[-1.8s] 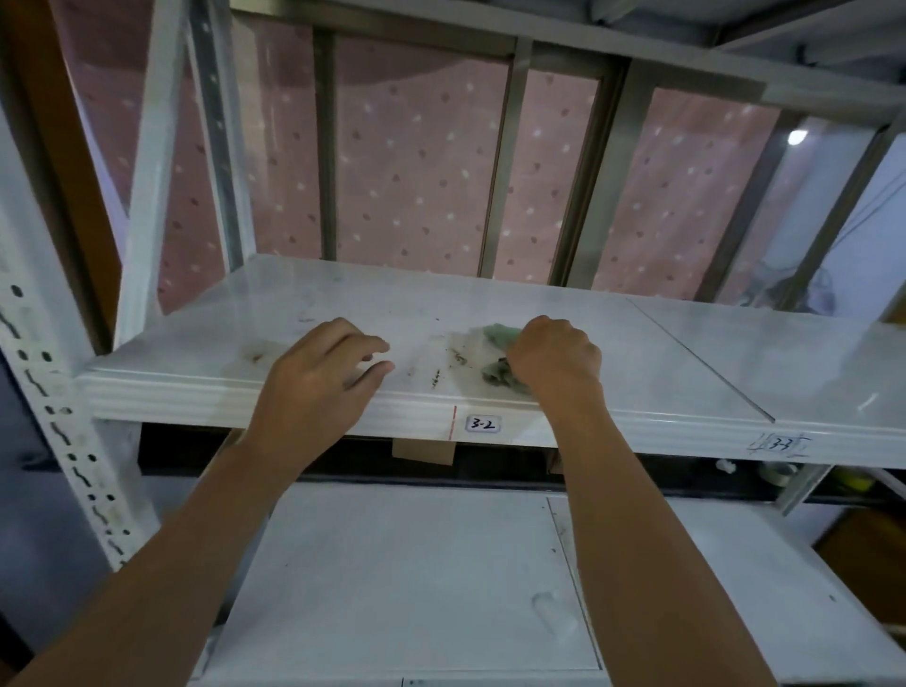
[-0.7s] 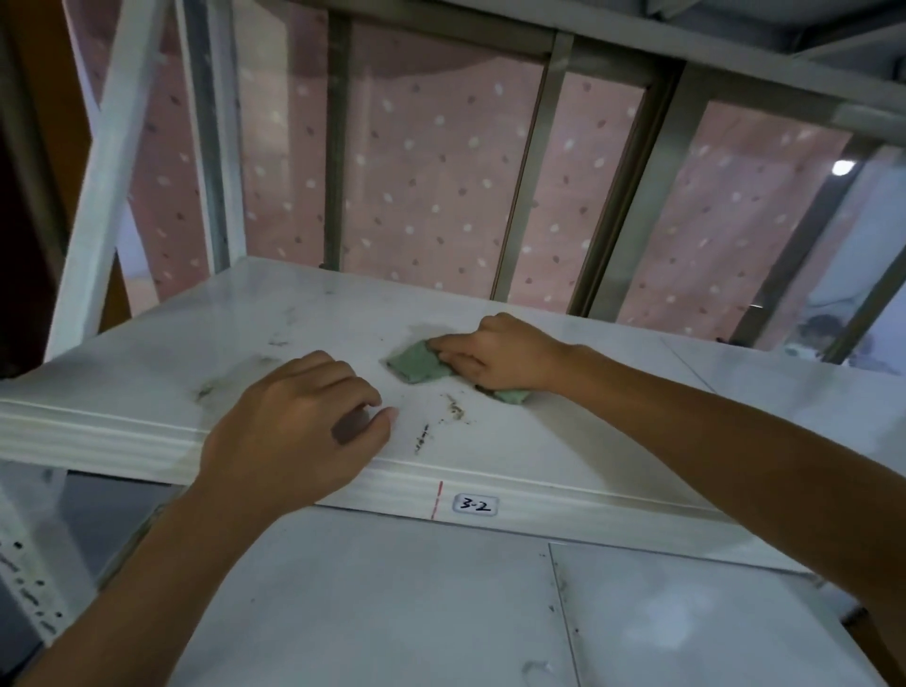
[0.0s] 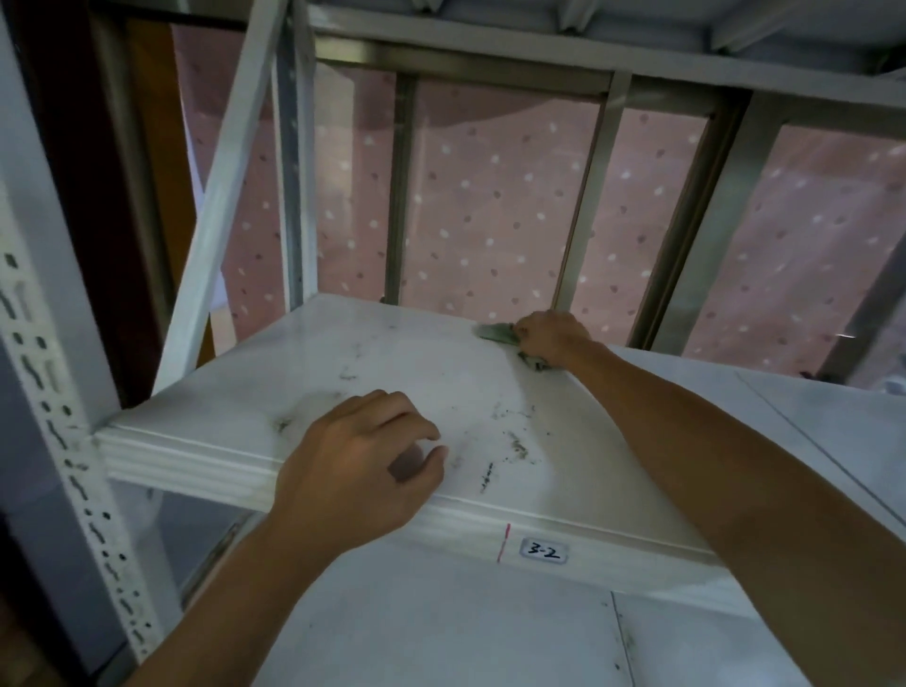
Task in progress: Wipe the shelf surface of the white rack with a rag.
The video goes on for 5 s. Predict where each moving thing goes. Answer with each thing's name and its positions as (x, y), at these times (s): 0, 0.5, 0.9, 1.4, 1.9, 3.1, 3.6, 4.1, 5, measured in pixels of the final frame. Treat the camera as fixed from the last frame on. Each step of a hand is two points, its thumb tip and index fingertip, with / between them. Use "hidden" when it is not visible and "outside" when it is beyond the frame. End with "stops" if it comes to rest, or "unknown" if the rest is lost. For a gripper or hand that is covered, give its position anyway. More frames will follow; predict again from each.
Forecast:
green rag: (510, 339) (502, 385) (527, 386) (517, 381) (426, 322) (345, 313) (267, 331) (222, 434) (316, 393)
left hand: (442, 439)/(430, 434) (442, 443)/(436, 446) (432, 440)/(433, 453) (411, 484)/(399, 476) (351, 488)/(346, 478) (340, 483)/(348, 479) (343, 480)/(344, 476) (340, 484)/(346, 478) (137, 503)/(156, 517)
right hand: (525, 335)/(529, 344) (516, 370)/(500, 369) (549, 377)/(543, 386) (542, 377)/(546, 391) (440, 330)/(445, 330) (358, 313)/(372, 313) (276, 323)/(277, 327) (239, 427)/(197, 408) (194, 423)/(250, 372)

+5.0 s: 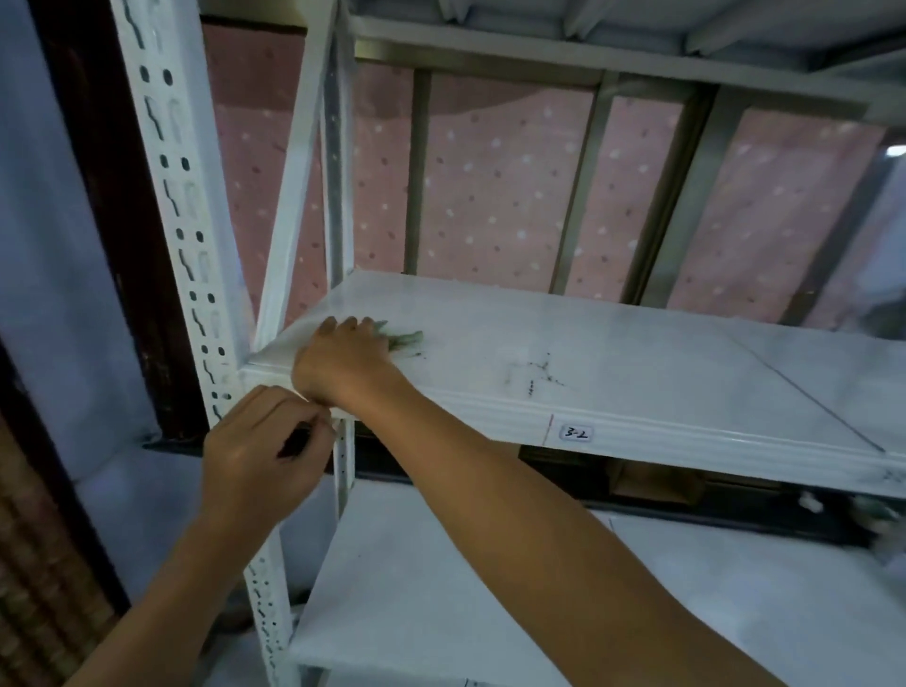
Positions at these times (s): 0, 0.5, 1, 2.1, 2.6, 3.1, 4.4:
green rag: (392, 339) (408, 338) (496, 372) (525, 382) (514, 421) (632, 393) (790, 407)
left hand: (314, 399)/(317, 413) (366, 407)/(367, 417) (466, 412)/(456, 437) (488, 404)/(464, 388) (481, 401)/(458, 401) (482, 409)/(463, 400) (736, 442)/(725, 427)
right hand: (310, 360)/(338, 325) (368, 356)/(376, 327) (465, 371)/(472, 341) (508, 356)/(531, 348) (522, 374)/(548, 378) (634, 340)/(666, 337) (830, 415)/(800, 392)

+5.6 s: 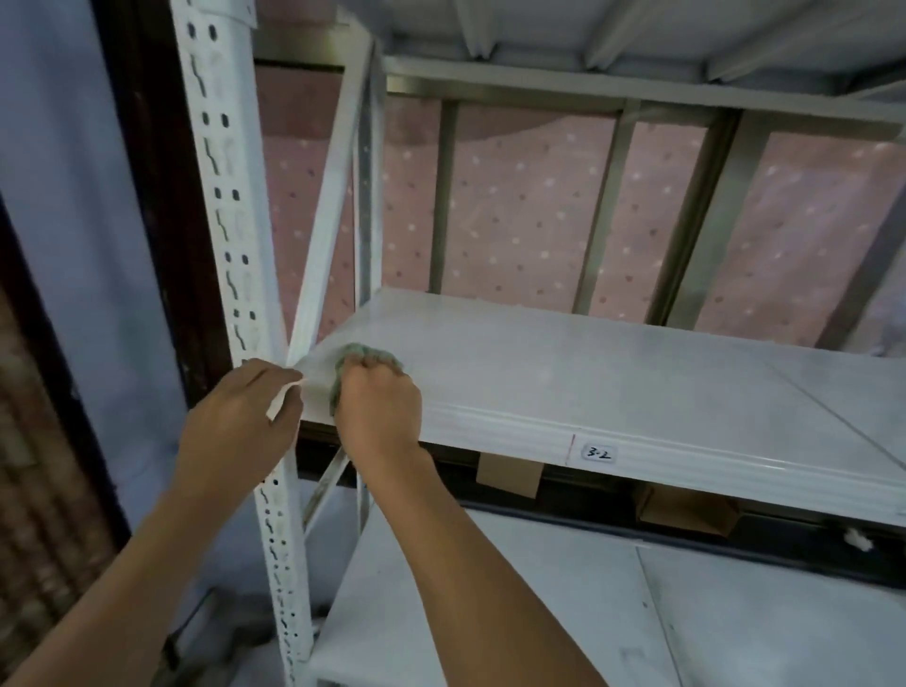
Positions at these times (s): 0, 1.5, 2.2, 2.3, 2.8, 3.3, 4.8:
green rag: (360, 363) (616, 360) (739, 355) (729, 352) (515, 321) (348, 305) (769, 344)
left hand: (287, 383)/(294, 376) (584, 370)/(585, 376) (594, 386)/(573, 400) (557, 374)/(535, 392) (431, 345)/(413, 368) (393, 354)/(395, 361) (868, 415)/(834, 406)
right hand: (361, 396)/(361, 367) (641, 367)/(632, 349) (766, 360)/(757, 358) (745, 357)/(743, 352) (526, 323)/(523, 318) (360, 313)/(363, 304) (791, 350)/(782, 341)

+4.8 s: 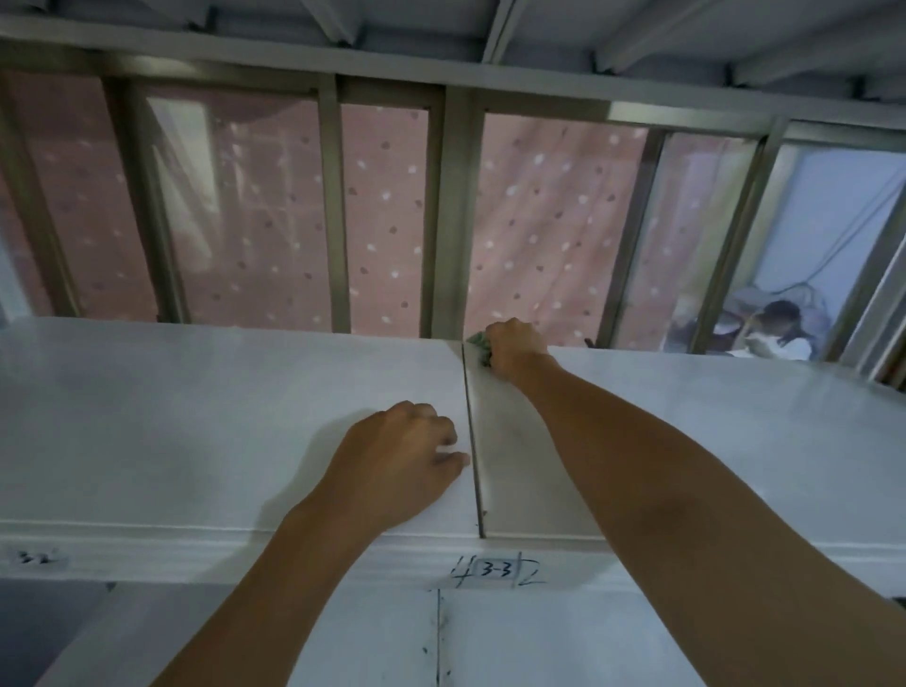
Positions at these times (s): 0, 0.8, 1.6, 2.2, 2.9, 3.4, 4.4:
green rag: (483, 347) (630, 360) (887, 387) (843, 401) (502, 427) (546, 522) outside
left hand: (470, 440)/(459, 427) (580, 441)/(556, 436) (792, 478)/(775, 478) (771, 568)/(705, 541) (566, 572)/(510, 535) (556, 533)/(532, 484) outside
right hand: (500, 352)/(500, 343) (658, 359)/(653, 360) outside/(904, 392) (871, 401)/(869, 405) (525, 421)/(516, 421) (556, 498)/(517, 497) outside

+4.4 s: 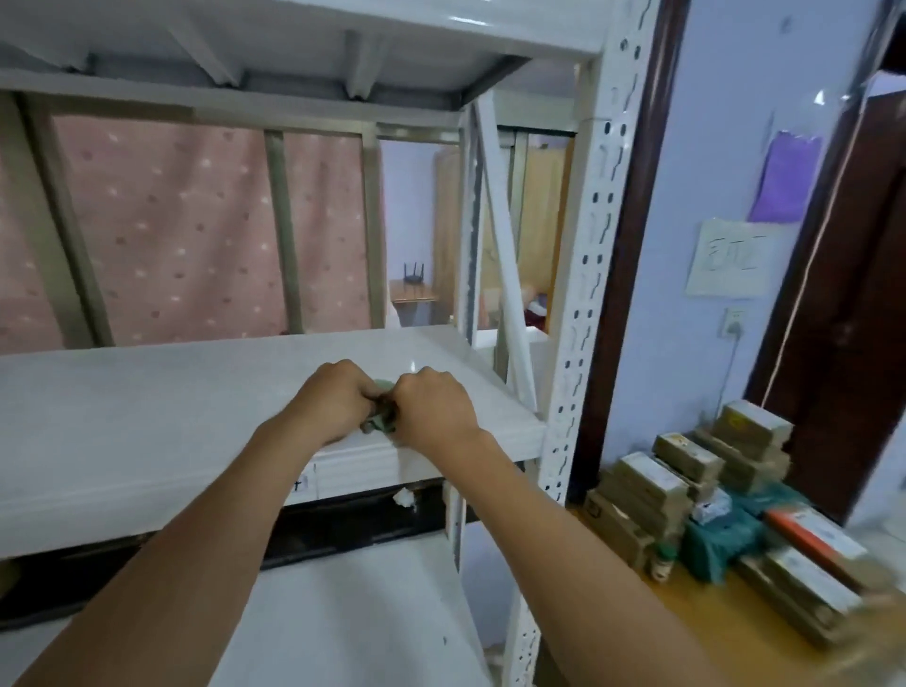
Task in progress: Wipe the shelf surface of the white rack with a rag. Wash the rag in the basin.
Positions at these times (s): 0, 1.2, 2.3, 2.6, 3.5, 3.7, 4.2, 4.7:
green rag: (381, 408) (456, 422) (487, 483) (724, 565) outside outside outside outside
left hand: (364, 409)/(385, 417) (443, 415)/(444, 402) (491, 432)/(484, 424) (736, 520)/(717, 497) outside outside outside outside
right hand: (399, 408)/(401, 400) (455, 395)/(453, 412) (478, 441)/(504, 443) (737, 530)/(744, 530) outside outside outside outside

